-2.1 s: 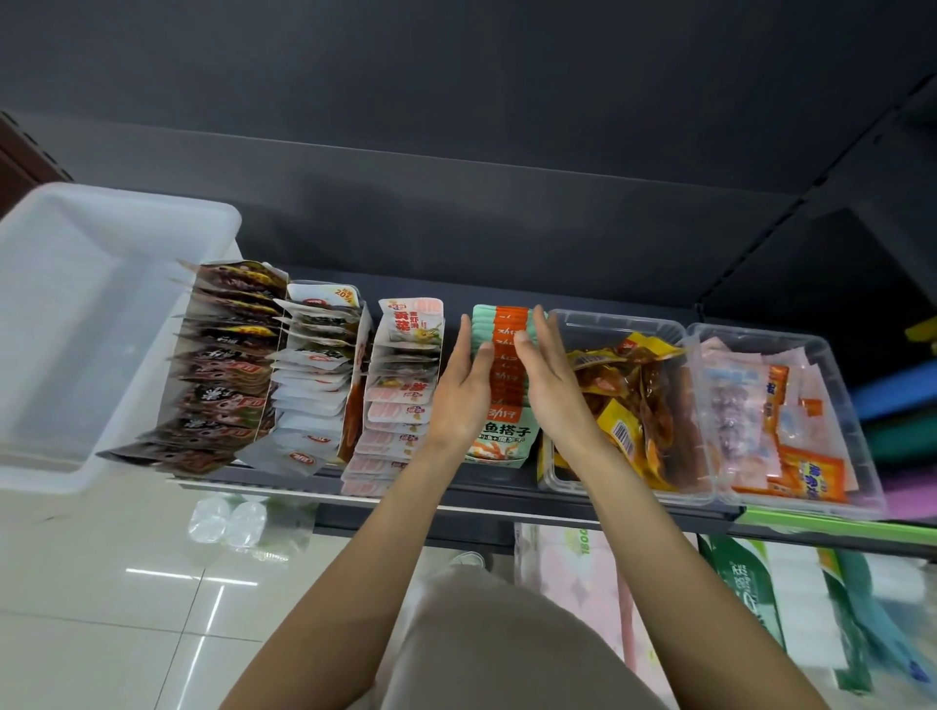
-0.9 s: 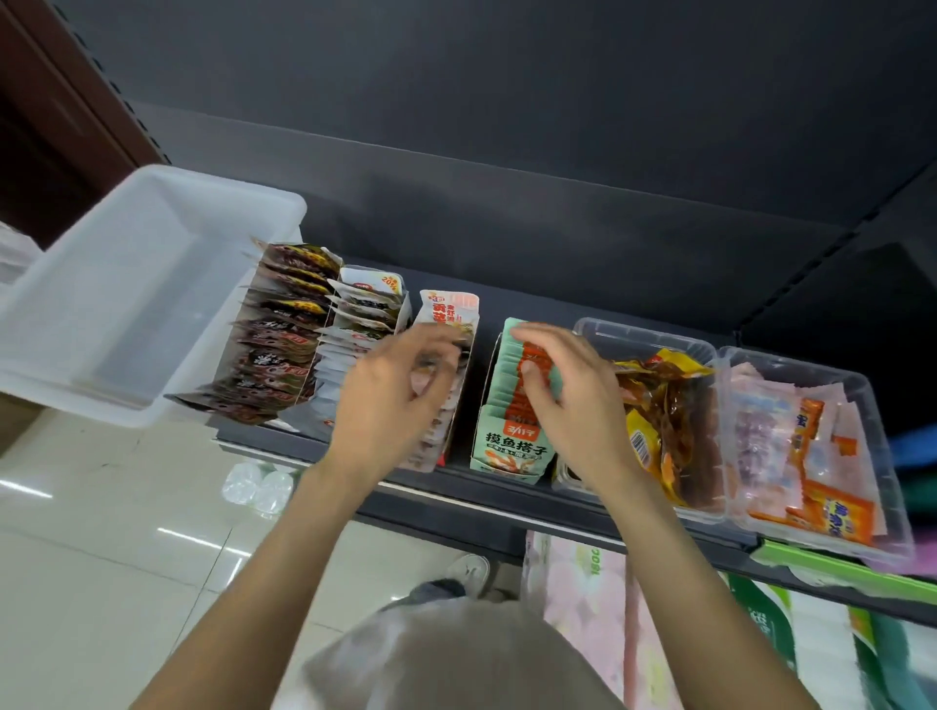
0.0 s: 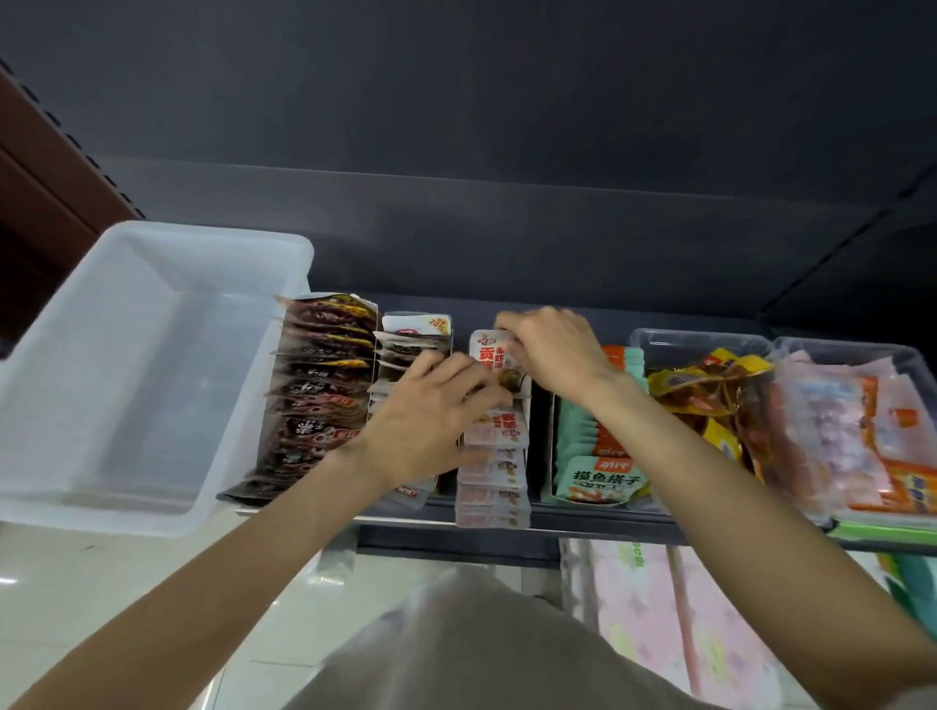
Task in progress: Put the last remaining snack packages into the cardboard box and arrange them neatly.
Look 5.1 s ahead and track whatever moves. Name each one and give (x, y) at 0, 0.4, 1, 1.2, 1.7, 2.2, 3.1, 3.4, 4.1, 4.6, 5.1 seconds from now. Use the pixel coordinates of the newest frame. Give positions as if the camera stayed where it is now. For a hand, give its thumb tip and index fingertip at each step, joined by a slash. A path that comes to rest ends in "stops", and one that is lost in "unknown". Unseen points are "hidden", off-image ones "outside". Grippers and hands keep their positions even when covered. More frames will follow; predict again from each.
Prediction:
pink-and-white snack packets in display box: (495, 422) (496, 423) (494, 428) (492, 429) (494, 427) (493, 426) (495, 416) (496, 417) (496, 415) (497, 413) (505, 402)
left hand: (490, 446)/(499, 394) (485, 448)/(516, 395) (494, 391)/(497, 365) (486, 499)/(494, 445) (495, 483)/(519, 437) (487, 460)/(503, 437) (471, 456)/(503, 442) (484, 428)/(498, 400) (454, 426)/(480, 419) (537, 449)/(494, 371) (522, 416)/(483, 360)
right hand: (510, 334)/(505, 338) (513, 330)/(516, 343) (502, 359)/(501, 340) (504, 351)/(499, 337) (504, 351)/(499, 338) (506, 353)/(500, 340) (500, 379)/(479, 326) (499, 347)/(487, 326) (503, 344)/(522, 360) (496, 338)/(488, 343) (528, 328)/(511, 312)

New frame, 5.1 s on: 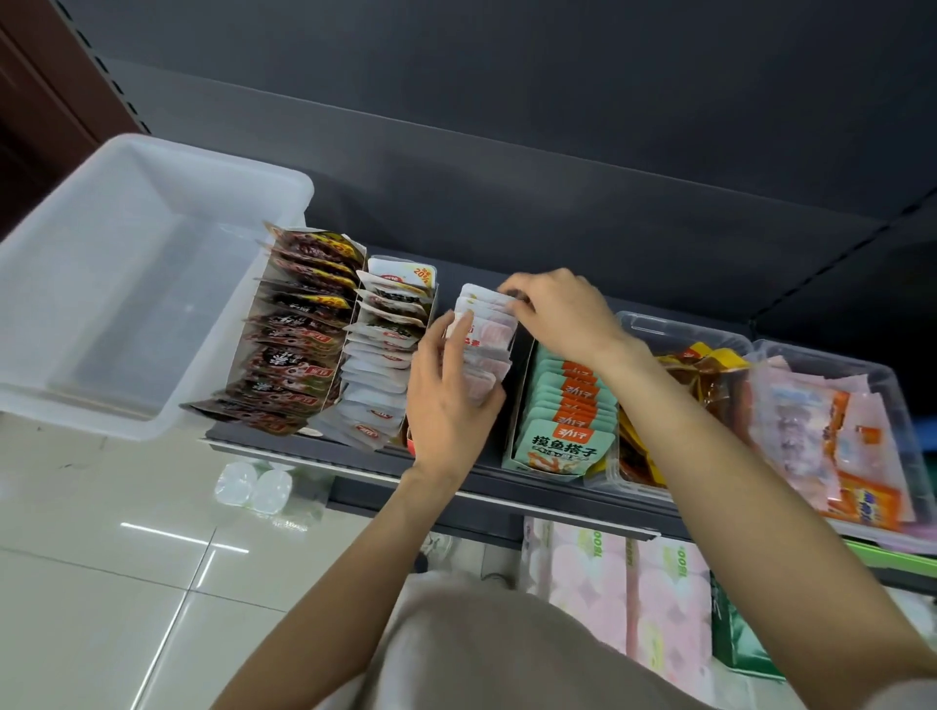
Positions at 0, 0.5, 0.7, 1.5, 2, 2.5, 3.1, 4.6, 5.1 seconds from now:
pink-and-white snack packets in display box: (477, 360) (475, 354) (481, 358) (473, 366) (477, 367) (474, 369) (486, 368) (483, 380) (483, 380)
left hand: (492, 376)/(461, 314) (481, 375)/(444, 322) (489, 372)/(461, 310) (447, 325)/(445, 297) (478, 326)/(453, 281) (458, 365)/(440, 329) (510, 414)/(454, 331) (483, 361)/(478, 301) (346, 360)/(345, 309)
right hand: (511, 290)/(498, 275) (529, 302)/(514, 262) (531, 316)/(515, 279) (491, 288)/(488, 299) (515, 316)/(501, 251) (477, 356)/(460, 330) (495, 335)/(482, 287) (516, 311)/(507, 261) (388, 315)/(403, 228)

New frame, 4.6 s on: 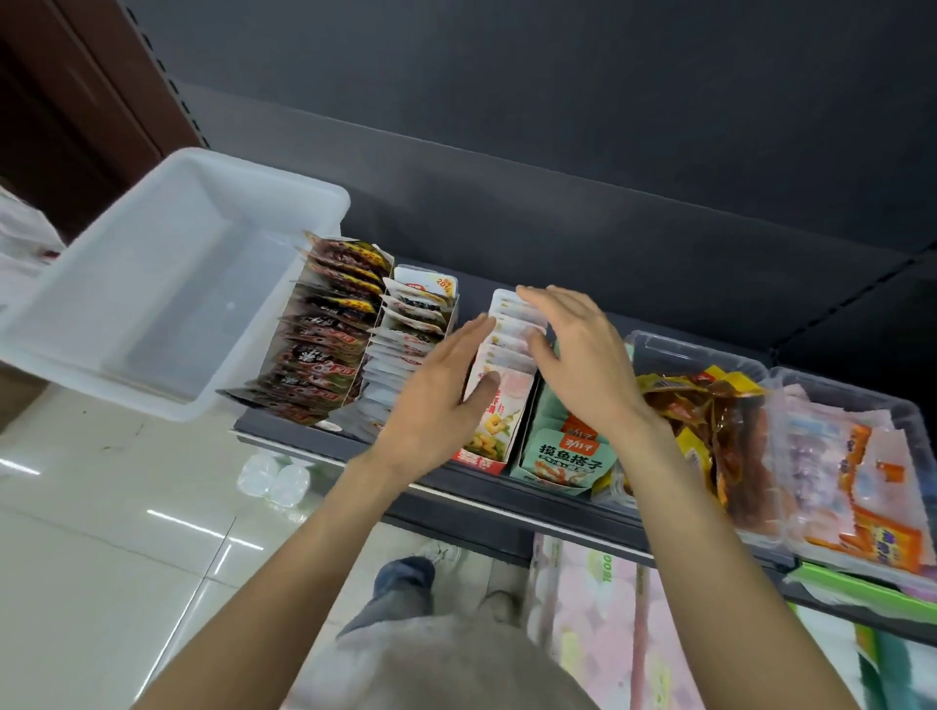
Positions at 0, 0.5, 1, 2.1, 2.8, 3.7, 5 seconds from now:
left hand: (495, 367)/(493, 311) (368, 360)/(370, 313) (379, 343)/(379, 308) (370, 391)/(396, 347) (387, 338)/(379, 336) (383, 386)/(402, 370) (352, 445)/(387, 416)
right hand: (529, 322)/(522, 275) (408, 321)/(428, 241) (413, 332)/(410, 259) (409, 342)/(409, 269) (396, 360)/(401, 262) (397, 353)/(402, 258) (398, 377)/(396, 266)

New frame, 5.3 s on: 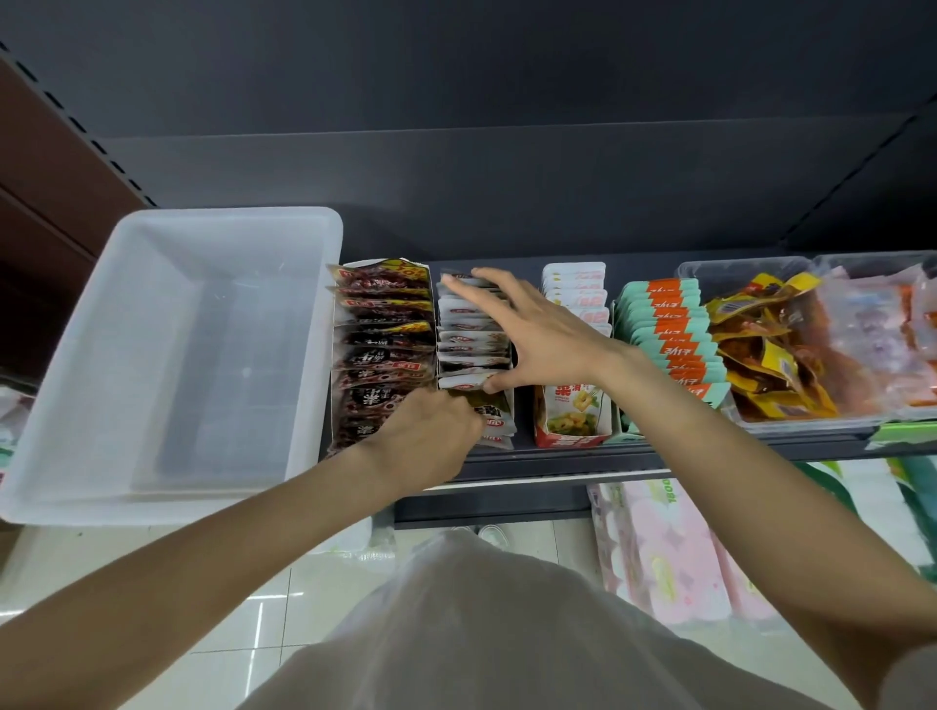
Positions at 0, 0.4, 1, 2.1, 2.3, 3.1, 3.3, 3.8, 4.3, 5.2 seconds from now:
left hand: (460, 419)/(472, 419) (452, 381)/(452, 382) (465, 387)/(432, 353) (455, 402)/(438, 334) (468, 413)/(435, 337) (471, 424)/(442, 346) (470, 423)/(441, 349) (472, 424)/(440, 342) (469, 431)/(441, 344) (486, 371)/(445, 323)
right hand: (481, 386)/(448, 272) (485, 376)/(462, 270) (511, 399)/(515, 358) (502, 413)/(508, 338) (507, 389)/(501, 359) (478, 346)/(477, 324) (501, 370)/(493, 332) (522, 415)/(500, 365) (465, 403)/(470, 343) (501, 356)/(513, 324)

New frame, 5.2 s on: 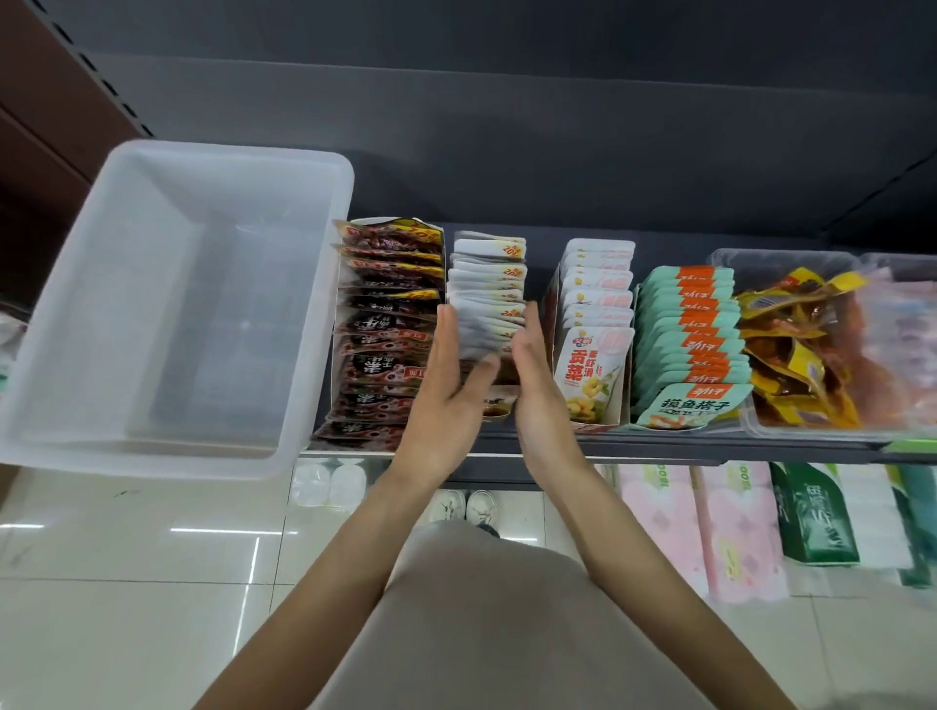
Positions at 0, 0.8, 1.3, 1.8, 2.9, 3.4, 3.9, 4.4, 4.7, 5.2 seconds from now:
white-and-gold snack packets in display box: (488, 325) (489, 321) (492, 317) (491, 317) (491, 319) (488, 322) (489, 323) (509, 324) (518, 329) (519, 328)
left hand: (496, 351)/(457, 295) (517, 391)/(456, 288) (513, 377)/(455, 286) (517, 383)/(456, 288) (518, 385)/(459, 291) (503, 294)/(455, 248) (507, 288)/(460, 247) (527, 293)/(504, 252) (501, 260)/(478, 237) (495, 257)/(488, 261)
right hand: (514, 336)/(529, 302) (503, 279)/(485, 238) (473, 299)/(477, 271) (503, 225)/(503, 213) (492, 250)/(488, 226) (513, 267)/(530, 237) (506, 248)/(516, 207) (543, 238)/(540, 235) (562, 245)/(538, 249) (563, 292)/(587, 226)

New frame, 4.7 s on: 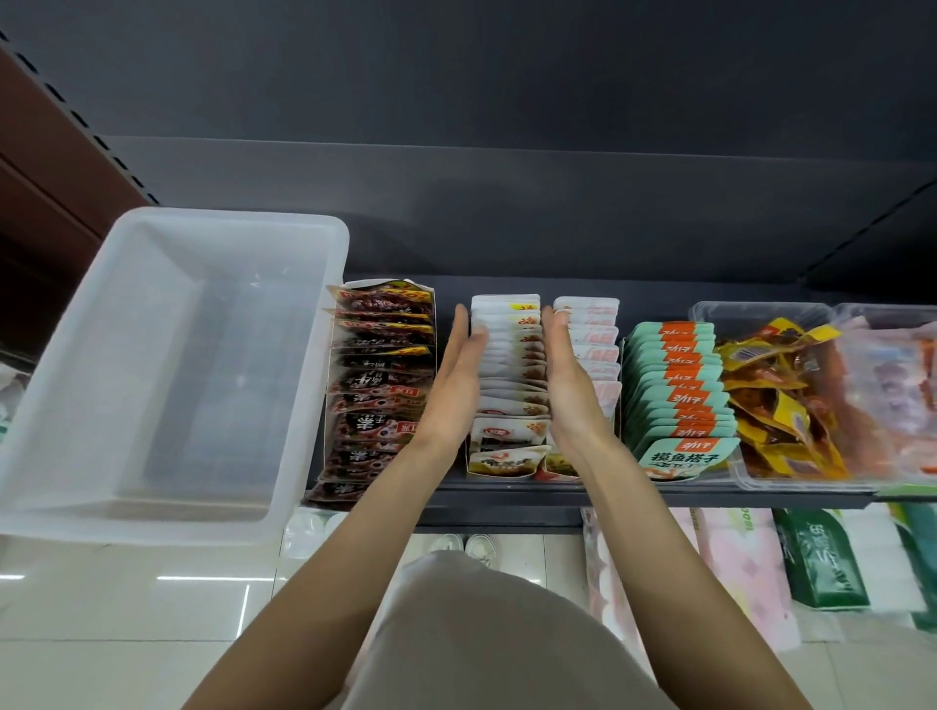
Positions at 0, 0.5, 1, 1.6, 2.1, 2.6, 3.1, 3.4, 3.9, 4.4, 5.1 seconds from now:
left hand: (489, 322)/(467, 297) (482, 322)/(477, 319) (499, 409)/(465, 365) (491, 387)/(470, 345) (492, 380)/(481, 342) (505, 391)/(483, 336) (331, 366)/(323, 325) (345, 386)/(345, 342) (345, 373)/(336, 336) (374, 392)/(374, 369) (350, 453)/(374, 398)
right hand: (547, 306)/(525, 306) (547, 356)/(569, 291) (518, 426)/(550, 371) (518, 443)/(550, 364) (511, 448)/(545, 368) (556, 402)/(568, 335) (387, 356)/(347, 266) (386, 347)/(354, 279) (384, 318)/(371, 298) (398, 343)/(374, 285) (382, 354)/(365, 280)

